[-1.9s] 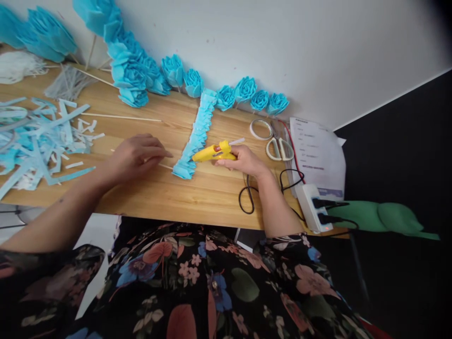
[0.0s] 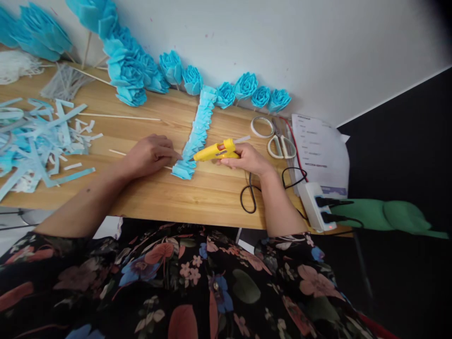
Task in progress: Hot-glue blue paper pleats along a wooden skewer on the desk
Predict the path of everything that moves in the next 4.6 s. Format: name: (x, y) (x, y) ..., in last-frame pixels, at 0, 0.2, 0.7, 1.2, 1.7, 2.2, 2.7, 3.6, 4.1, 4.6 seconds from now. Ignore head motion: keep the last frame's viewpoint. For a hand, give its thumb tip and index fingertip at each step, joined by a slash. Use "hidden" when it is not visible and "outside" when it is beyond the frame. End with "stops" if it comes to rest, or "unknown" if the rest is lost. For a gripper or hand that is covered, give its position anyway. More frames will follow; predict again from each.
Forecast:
yellow hot glue gun: (219, 150) (216, 152) (214, 153) (217, 151) (215, 153) (214, 152) (215, 151) (225, 143) (234, 125) (234, 126)
wooden skewer: (167, 168) (167, 168) (167, 168) (167, 168) (167, 167) (167, 167) (167, 167) (167, 167) (162, 166) (157, 164)
left hand: (174, 156)/(180, 161) (174, 156)/(180, 161) (174, 156)/(180, 162) (174, 156)/(179, 162) (174, 155)/(180, 161) (173, 155)/(180, 162) (174, 155)/(181, 161) (175, 157)/(179, 162) (171, 150)/(170, 153) (166, 141)/(165, 148)
right hand: (216, 163)/(215, 160) (214, 164)/(216, 163) (212, 165)/(213, 162) (215, 163)/(216, 162) (213, 165)/(214, 163) (212, 164)/(211, 162) (214, 163)/(216, 162) (223, 153)/(227, 158) (232, 132)/(230, 140) (229, 135)/(230, 140)

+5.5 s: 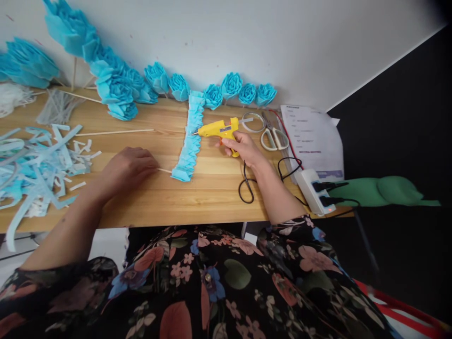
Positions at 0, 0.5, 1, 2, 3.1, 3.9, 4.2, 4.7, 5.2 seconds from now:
yellow hot glue gun: (222, 129) (221, 129) (222, 128) (219, 138) (211, 149) (209, 150) stops
right hand: (216, 139)/(221, 141) (215, 138)/(221, 141) (215, 138)/(220, 140) (218, 145)/(219, 153) (210, 162)/(210, 159) (208, 162)/(208, 159) (208, 162)/(209, 160) (208, 163)/(207, 160) (211, 165)/(207, 161)

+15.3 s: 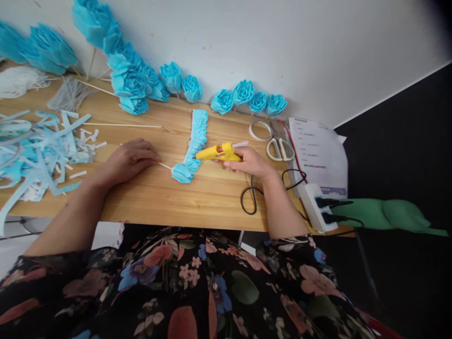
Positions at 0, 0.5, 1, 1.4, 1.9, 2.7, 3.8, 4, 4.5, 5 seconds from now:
yellow hot glue gun: (219, 153) (217, 153) (217, 155) (220, 154) (225, 143) (218, 153) (215, 157) (216, 155) (224, 145) (217, 152)
right hand: (221, 166)/(218, 162) (217, 166)/(213, 162) (219, 168)/(215, 164) (222, 168)/(216, 164) (226, 157)/(222, 154) (219, 165)/(216, 163) (216, 169)/(212, 167) (218, 167)/(215, 167) (224, 157)/(224, 156) (219, 164)/(213, 159)

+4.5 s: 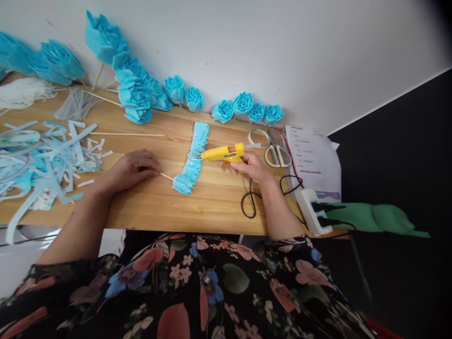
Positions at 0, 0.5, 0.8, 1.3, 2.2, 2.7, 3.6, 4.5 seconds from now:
right hand: (226, 165)/(224, 163) (220, 171)/(214, 166) (223, 168)/(221, 166) (223, 167)/(221, 165) (224, 164)/(221, 165) (220, 166)/(223, 166) stops

